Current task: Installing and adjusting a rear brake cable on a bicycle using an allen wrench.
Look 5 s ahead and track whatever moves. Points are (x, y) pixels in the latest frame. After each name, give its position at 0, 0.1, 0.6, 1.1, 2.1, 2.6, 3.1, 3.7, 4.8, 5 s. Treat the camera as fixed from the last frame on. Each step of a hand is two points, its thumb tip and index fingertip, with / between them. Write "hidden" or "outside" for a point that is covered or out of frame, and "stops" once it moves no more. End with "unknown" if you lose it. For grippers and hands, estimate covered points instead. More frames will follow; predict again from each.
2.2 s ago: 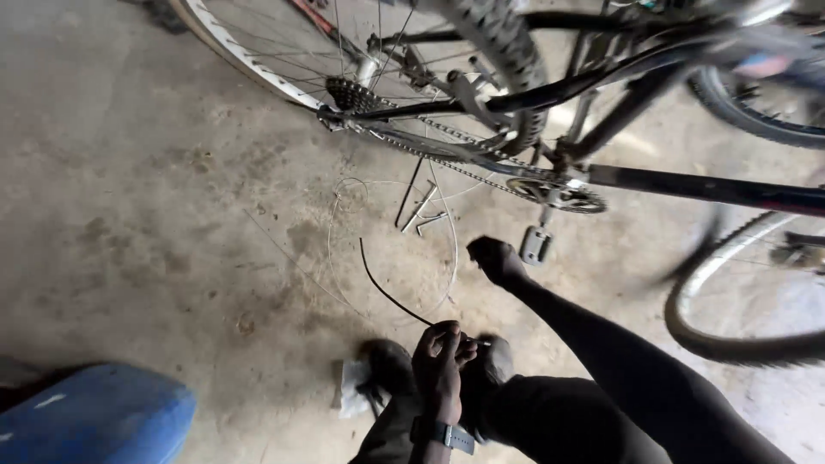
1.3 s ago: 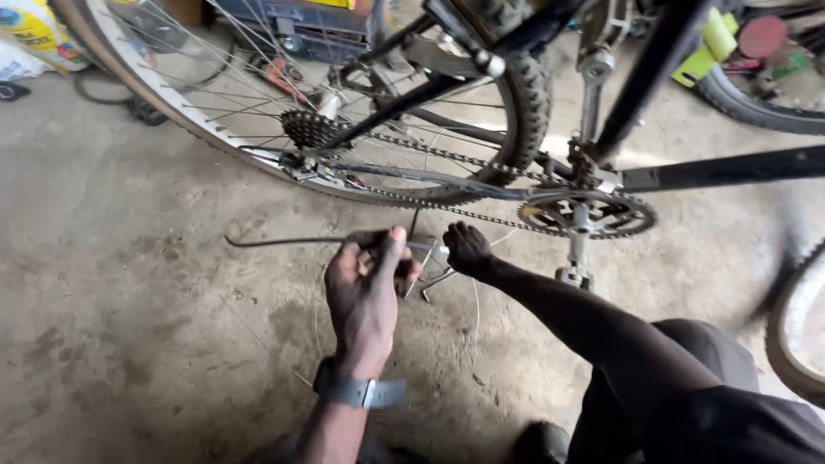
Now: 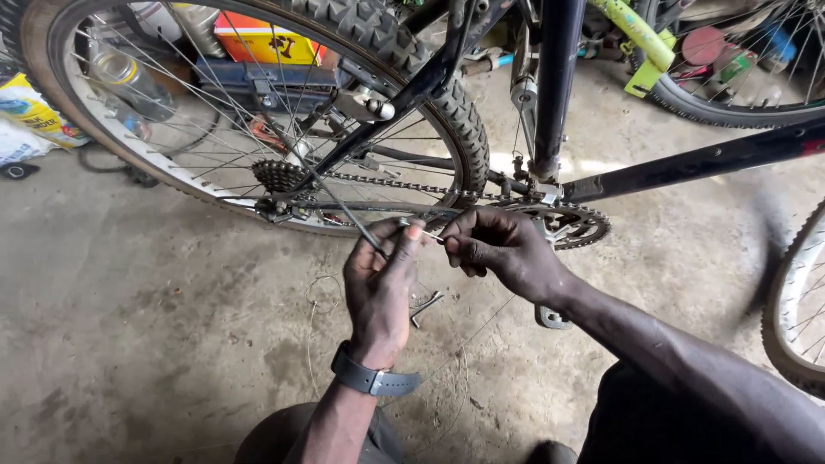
black cable housing: (343, 208) (319, 216) (303, 204) (315, 208) (316, 231) (329, 238) (316, 249) (305, 240) (277, 228) (335, 206)
thin steel brake cable: (433, 236) (416, 235) (413, 210) (369, 212) (366, 235) (366, 241) (399, 232) (401, 226) (379, 218) (410, 223)
left hand: (409, 228)/(409, 223) (380, 227)/(381, 220) (365, 215)/(369, 198) (384, 222)/(399, 219) (394, 233)/(412, 225) (381, 234)/(399, 226) (355, 231)/(380, 221) (330, 224)/(359, 213) (298, 214)/(328, 208) (402, 229)/(424, 225)
right hand: (453, 244)/(450, 244) (450, 246)/(450, 246) (465, 227)/(463, 224) (452, 258)/(444, 250) (435, 261)/(429, 256) (437, 260)/(436, 264) (441, 251)/(454, 261) (449, 241)/(443, 235) (460, 244)/(455, 245) (435, 249)/(440, 259)

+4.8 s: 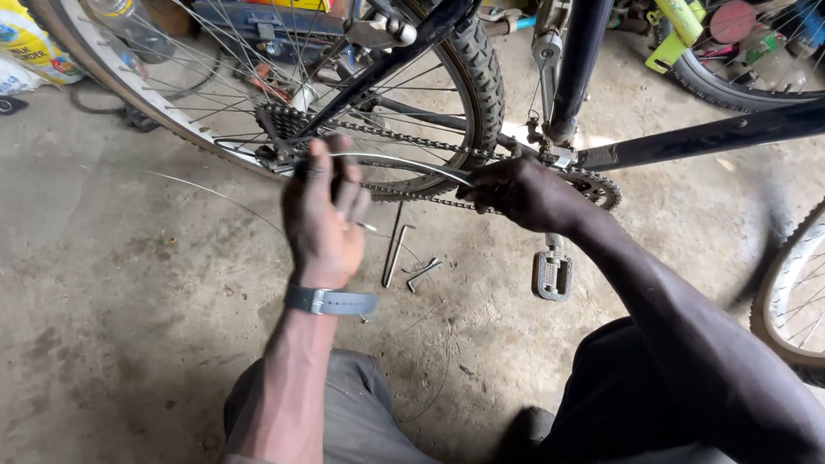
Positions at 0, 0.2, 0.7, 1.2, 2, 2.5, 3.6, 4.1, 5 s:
black cable housing: (286, 155) (349, 138) (306, 149) (315, 142) (334, 135) (419, 184) (291, 152) (278, 157) (272, 159)
thin steel brake cable: (393, 159) (426, 165) (403, 165) (413, 168) (443, 100) (433, 91) (507, 73) (422, 148) (418, 147)
left hand: (309, 141)/(342, 139) (418, 168)/(441, 167) (343, 143)/(373, 140) (366, 150)/(395, 150) (310, 132)/(357, 107) (482, 223)/(498, 219) (340, 134)/(349, 129) (320, 132)/(336, 132) (320, 136)/(334, 135)
right hand: (475, 195)/(470, 196) (450, 195)/(454, 206) (462, 196)/(460, 201) (452, 197)/(450, 195) (501, 144)/(479, 142) (509, 121)/(483, 102) (511, 125)/(490, 78) (479, 164)/(461, 145) (479, 163)/(460, 149)

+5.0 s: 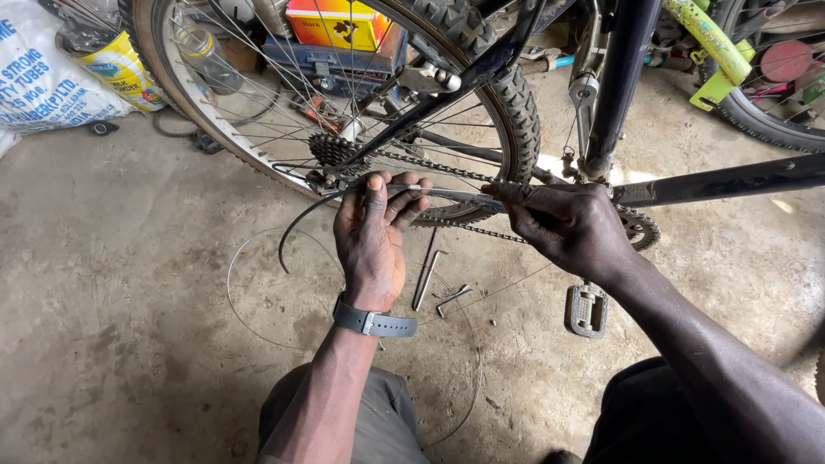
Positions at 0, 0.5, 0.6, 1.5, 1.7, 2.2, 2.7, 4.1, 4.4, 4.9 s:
black cable housing: (329, 198) (332, 196) (333, 196) (338, 205) (359, 209) (320, 209) (306, 213) (379, 206) (423, 176) (420, 194)
thin steel brake cable: (458, 192) (462, 188) (464, 192) (472, 196) (472, 208) (456, 196) (458, 189) (511, 303) (519, 328) (517, 327)
left hand: (371, 180)/(383, 179) (375, 180)/(387, 179) (377, 181)/(388, 179) (392, 184)/(406, 185) (413, 195)/(425, 194) (365, 187)/(380, 185) (365, 182)/(380, 180) (455, 203)/(463, 204) (360, 180)/(385, 180) (265, 198)/(282, 192)
right hand: (514, 208)/(496, 195) (511, 205)/(499, 193) (513, 204)/(500, 193) (499, 204)/(497, 199) (481, 222)/(479, 204) (496, 217)/(494, 209) (499, 210)/(498, 198) (480, 231)/(478, 190) (532, 175)/(529, 180) (522, 187)/(519, 183)

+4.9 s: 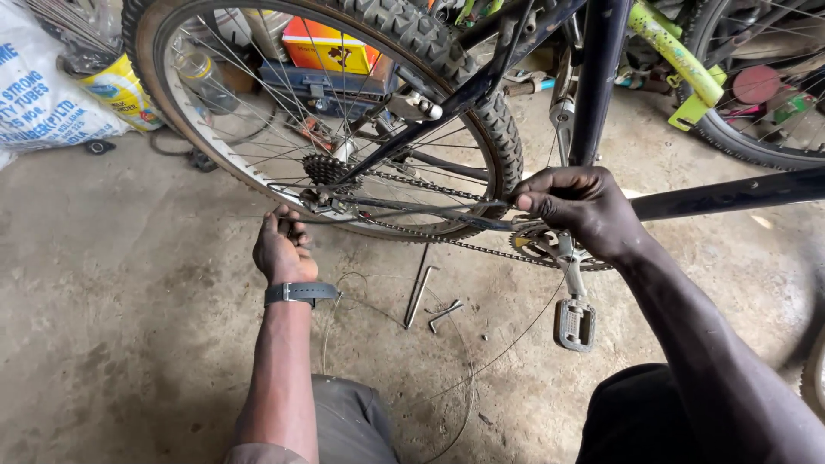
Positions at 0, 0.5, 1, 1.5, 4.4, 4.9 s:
black cable housing: (419, 210) (504, 168) (494, 180) (578, 126) hidden hidden
thin steel brake cable: (516, 338) (470, 383) (467, 369) (469, 366) hidden hidden
left hand: (264, 215)/(281, 209) (254, 234)/(264, 229) (414, 231)/(423, 233) (354, 253)/(350, 243) unknown
right hand: (517, 201)/(515, 198) (695, 139)/(691, 128) (604, 152)/(598, 143) (793, 74)/(797, 66) unknown

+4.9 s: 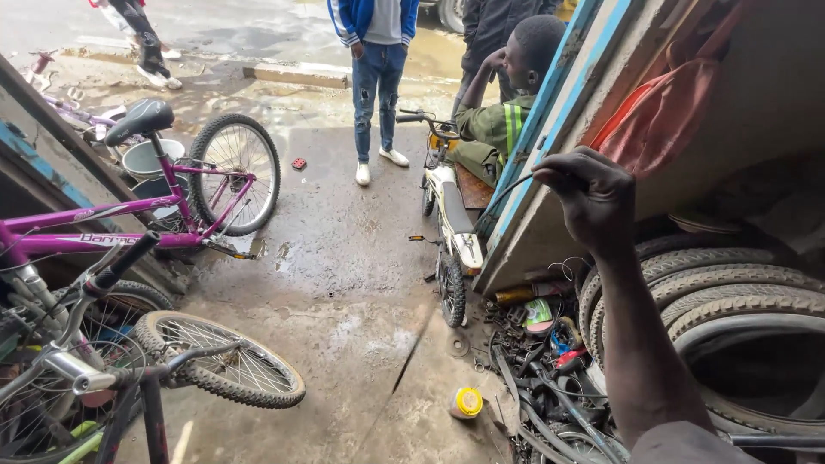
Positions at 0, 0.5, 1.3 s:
black cable housing: (451, 258) (215, 372) (31, 362)
thin steel brake cable: (374, 432) (152, 441) (68, 361)
right hand: (529, 179)/(527, 177) (254, 321)/(253, 320) (41, 307)/(50, 297)

